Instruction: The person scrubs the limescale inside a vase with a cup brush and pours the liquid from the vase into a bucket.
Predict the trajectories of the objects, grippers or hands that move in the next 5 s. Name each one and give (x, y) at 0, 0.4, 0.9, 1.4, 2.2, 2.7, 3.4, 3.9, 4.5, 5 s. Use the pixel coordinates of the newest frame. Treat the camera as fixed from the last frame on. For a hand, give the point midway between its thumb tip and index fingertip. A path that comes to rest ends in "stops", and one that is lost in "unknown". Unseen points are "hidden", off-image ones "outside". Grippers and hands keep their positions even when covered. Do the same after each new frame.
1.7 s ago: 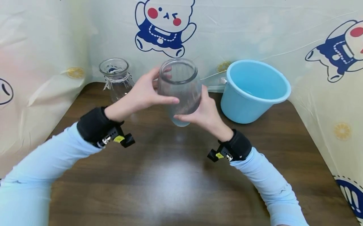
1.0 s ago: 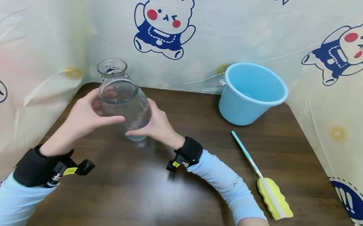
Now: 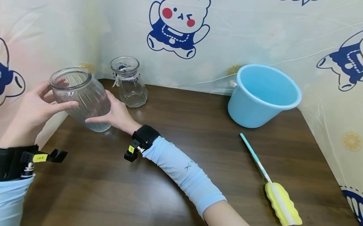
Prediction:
large ribbed gray glass vase: (84, 99) (84, 108) stops
clear glass vase with white ribbon: (129, 82) (129, 82) (129, 82) (129, 82) (129, 82) (128, 81) (129, 86) (144, 93) (176, 106) (198, 125)
left hand: (66, 90) (64, 100) (59, 100) (82, 84) (114, 72) (119, 74) (127, 77) (142, 84) (176, 98) (199, 121)
right hand: (88, 105) (86, 113) (91, 114) (111, 115) (134, 80) (133, 82) (131, 87) (143, 93) (173, 106) (191, 128)

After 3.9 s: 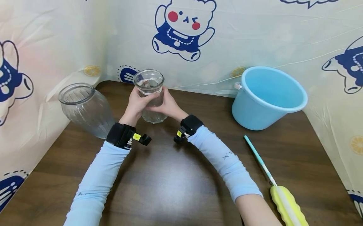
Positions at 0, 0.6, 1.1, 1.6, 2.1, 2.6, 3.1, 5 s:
clear glass vase with white ribbon: (151, 97) (184, 110) (204, 128) (207, 143) stops
left hand: (147, 86) (181, 100) (204, 123) (207, 138) (207, 141) stops
right hand: (148, 95) (178, 109) (197, 130) (198, 145) (198, 149) (219, 143) (239, 137) unknown

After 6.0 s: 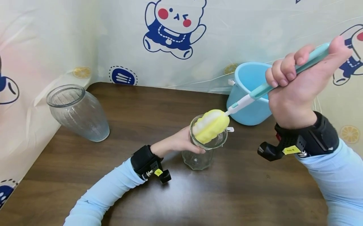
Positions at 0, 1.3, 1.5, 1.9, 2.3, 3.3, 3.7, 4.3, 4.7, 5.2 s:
yellow sponge cup brush with teal handle: (242, 104) (217, 135) (223, 128) (238, 117) (220, 130) (219, 133) (218, 133) (217, 135) (215, 135) (222, 132)
right hand: (314, 58) (242, 100) (260, 93) (300, 83) (244, 110) (223, 107) unknown

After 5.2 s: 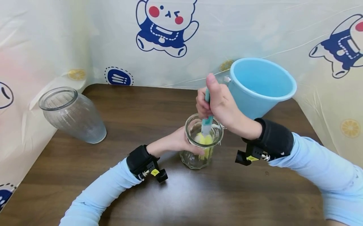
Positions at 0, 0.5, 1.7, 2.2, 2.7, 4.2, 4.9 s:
yellow sponge cup brush with teal handle: (206, 129) (213, 103) (207, 128) (219, 110) (208, 125) (208, 126) (200, 135)
right hand: (204, 93) (227, 37) (218, 79) (254, 50) (234, 76) (238, 86) (215, 100)

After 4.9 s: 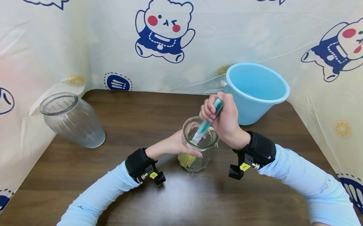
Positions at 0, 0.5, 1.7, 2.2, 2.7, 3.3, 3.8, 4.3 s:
yellow sponge cup brush with teal handle: (198, 137) (213, 124) (198, 135) (206, 128) (202, 129) (200, 136) (201, 128) (206, 114)
right hand: (212, 104) (256, 93) (203, 122) (225, 107) (206, 108) (198, 118) (195, 98) (202, 61)

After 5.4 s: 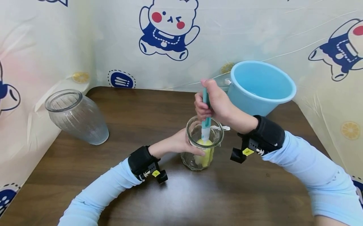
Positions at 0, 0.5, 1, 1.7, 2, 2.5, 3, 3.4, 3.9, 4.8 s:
yellow sponge cup brush with teal handle: (205, 133) (218, 106) (215, 116) (207, 133) (216, 122) (230, 109) (217, 121) (205, 135) (220, 122) (215, 129)
right hand: (200, 91) (236, 42) (235, 57) (217, 89) (239, 73) (277, 58) (251, 83) (230, 103) (262, 90) (247, 115)

